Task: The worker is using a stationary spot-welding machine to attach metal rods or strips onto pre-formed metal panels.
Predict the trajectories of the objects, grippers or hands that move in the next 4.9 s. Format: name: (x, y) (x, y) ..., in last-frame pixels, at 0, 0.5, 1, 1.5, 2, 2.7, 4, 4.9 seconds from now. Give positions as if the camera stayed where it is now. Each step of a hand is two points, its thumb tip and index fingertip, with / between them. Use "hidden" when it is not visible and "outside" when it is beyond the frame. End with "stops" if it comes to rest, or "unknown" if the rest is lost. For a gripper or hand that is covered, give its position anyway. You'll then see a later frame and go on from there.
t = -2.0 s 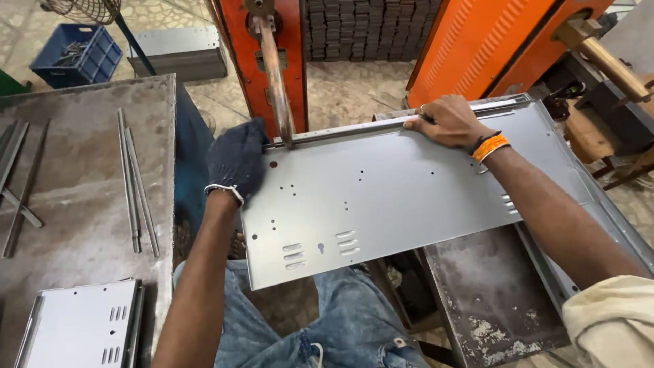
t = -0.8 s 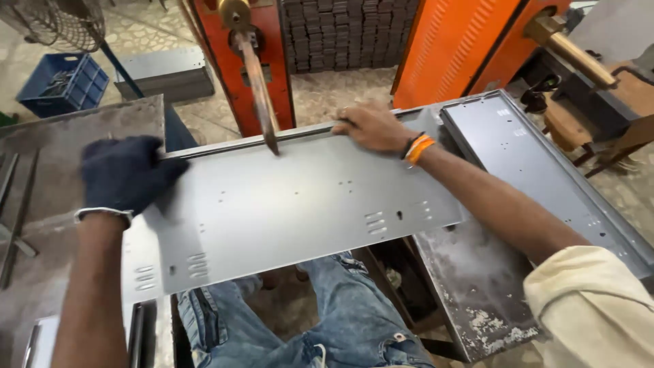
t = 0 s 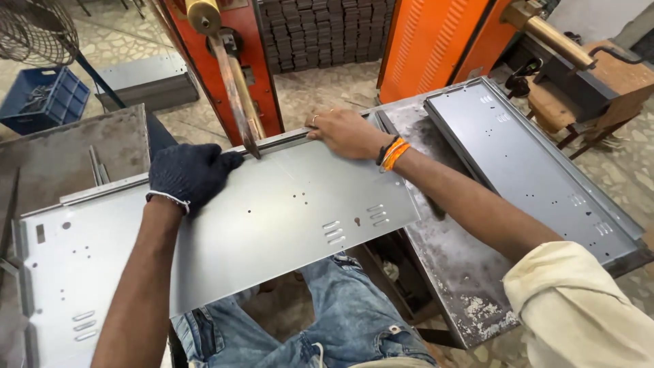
grey vented metal panel: (227, 230) (213, 227) (190, 209) (149, 243) (122, 237) (160, 329) (201, 346) outside
long square metal bar: (215, 158) (196, 166) (186, 166) (154, 178) (132, 188) (151, 242) (259, 233) (153, 269)
thin metal channel strip: (220, 164) (198, 172) (186, 168) (152, 184) (128, 190) (152, 251) (176, 291) outside
left hand: (237, 157)/(215, 168) (231, 164)/(199, 179) (223, 166)/(194, 181) (188, 180)/(158, 195) (159, 193)/(131, 203) (188, 242)/(156, 252) (198, 286)/(178, 280) outside
right hand: (307, 135)/(312, 129) (297, 144)/(302, 139) (290, 139)/(299, 138) (297, 136)/(298, 128) (300, 139)/(290, 137) (297, 177)/(292, 170) (293, 224)/(297, 214) (216, 267)/(226, 260)

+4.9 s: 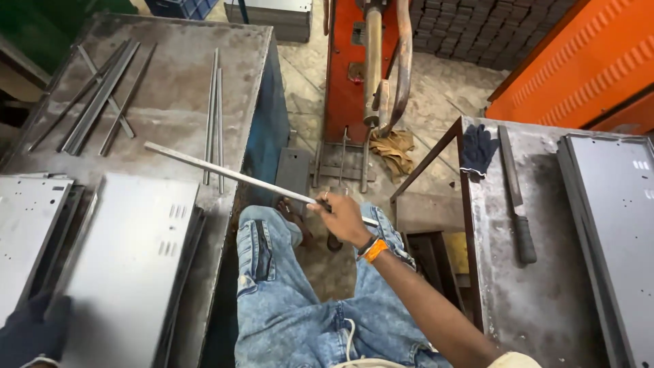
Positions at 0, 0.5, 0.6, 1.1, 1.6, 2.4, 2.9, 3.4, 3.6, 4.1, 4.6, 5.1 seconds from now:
grey vented metal panel: (118, 291) (176, 223) stops
grey vented metal panel: (618, 245) (618, 245) (618, 245) (618, 245) (640, 262) (511, 256) (468, 264) (402, 200) (363, 143) (373, 125) (382, 127) (372, 150)
long square metal bar: (261, 184) (316, 192) (370, 204) (629, 257) (599, 252) (540, 361) outside (447, 283) (410, 208) (403, 186) (392, 177) (381, 189)
thin metal channel strip: (69, 261) (113, 233) stops
left hand: (97, 264)/(79, 268) (295, 182)/(307, 187) (350, 190)/(359, 197) (535, 215)/(535, 216) (543, 220)/(541, 223) (470, 191)/(492, 200) (385, 183)/(402, 181) (338, 164)/(351, 159) (317, 158)/(330, 152) (307, 137)/(317, 130) (291, 167)/(297, 156) (308, 242)/(320, 224)
right hand: (310, 208)/(318, 205) (358, 218)/(368, 211) (391, 226)/(402, 217) (608, 248)/(613, 256) (600, 257)/(604, 249) (537, 348)/(544, 341) outside (442, 257)/(452, 264) (419, 186)/(418, 186) (406, 173)/(400, 166) (407, 179)/(421, 165) (419, 198)/(427, 186)

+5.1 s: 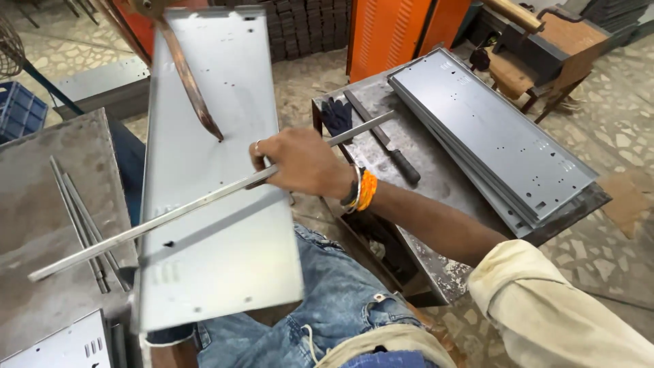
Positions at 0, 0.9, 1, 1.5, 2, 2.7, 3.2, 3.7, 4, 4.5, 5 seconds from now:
grey vented metal panel: (218, 164) (205, 157) (200, 156) (193, 158) (197, 159) (213, 136) (217, 139) (217, 156) (211, 158) (209, 148) (209, 154)
long square metal bar: (225, 191) (270, 90) (280, 75) (294, 82) (195, 103) (215, 76) (214, 80) (207, 94) (202, 95) (192, 92) (189, 96)
thin metal channel strip: (96, 231) (96, 231) (96, 231) (96, 231) (96, 231) (96, 231) (12, 226) outside (9, 117) (92, 65) (85, 73)
left hand: (211, 274)/(218, 252) (202, 195)/(212, 184) (215, 200)/(220, 189) (217, 200)/(218, 190) (218, 196)/(220, 190) (131, 232)/(128, 237) (128, 264)/(132, 267) outside outside (78, 159)/(62, 151) (60, 168)/(61, 164)
right hand: (261, 179)/(262, 166) (295, 92)/(297, 83) (303, 79)/(303, 71) (300, 85)/(292, 81) (219, 93)/(220, 86) (233, 76)/(230, 69) (228, 79)/(230, 74) (220, 83)/(222, 81) (218, 84)/(221, 82) (216, 92)/(212, 84) (223, 84)/(224, 81)

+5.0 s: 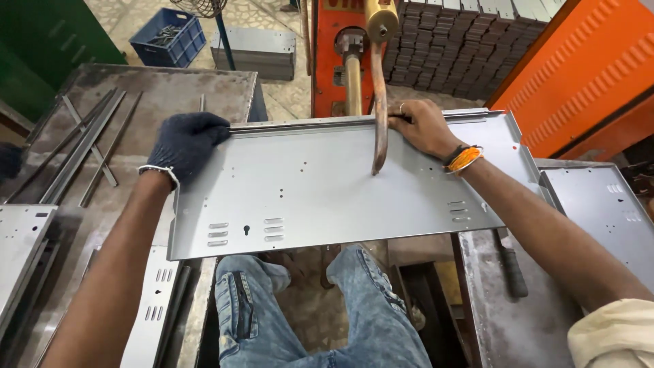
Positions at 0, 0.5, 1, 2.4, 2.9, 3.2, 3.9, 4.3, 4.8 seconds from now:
grey vented metal panel: (347, 184) (345, 183) (360, 184) (367, 230) (370, 232) (393, 236) (421, 244) (460, 241) (473, 243)
long square metal bar: (356, 119) (352, 119) (363, 123) (381, 157) (385, 158) (408, 163) (435, 178) (468, 176) (483, 175)
thin metal channel strip: (356, 125) (352, 126) (363, 128) (381, 164) (386, 165) (408, 170) (436, 185) (470, 183) (485, 183)
left hand: (222, 132)/(223, 127) (219, 128)/(223, 120) (236, 133)/(238, 122) (245, 169)/(251, 158) (254, 168)/(256, 161) (274, 169)/(279, 158) (307, 176)/(306, 172) (344, 154)/(338, 162) (355, 158)/(351, 160)
right hand: (390, 120)/(391, 117) (390, 123)/(397, 127) (393, 127)/(392, 125) (439, 163)/(449, 165) (438, 167)/(451, 165) (415, 170)/(433, 166) (439, 179)/(456, 179) (479, 180)/(493, 179) (491, 178)/(503, 178)

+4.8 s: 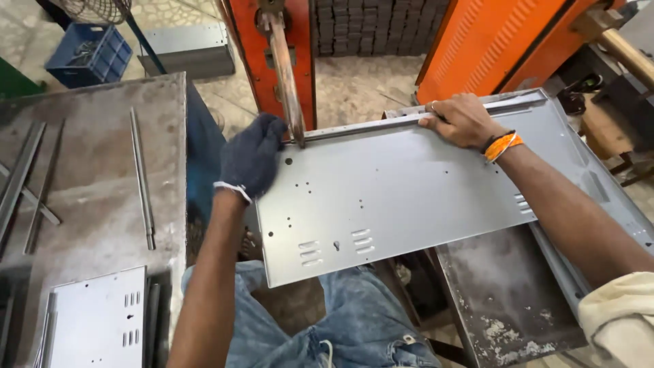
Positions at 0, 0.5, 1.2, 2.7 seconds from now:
grey vented metal panel: (414, 184) (316, 195) (241, 219) (167, 240)
long square metal bar: (409, 118) (318, 121) (239, 149) (159, 172)
thin metal channel strip: (409, 124) (318, 128) (239, 155) (159, 178)
left hand: (279, 128)/(280, 132) (190, 153)/(185, 158) (280, 147)/(268, 143) (213, 165)/(197, 166)
right hand: (420, 119)/(433, 118) (378, 118)/(384, 107) (325, 132)/(343, 134) (333, 127)/(330, 124)

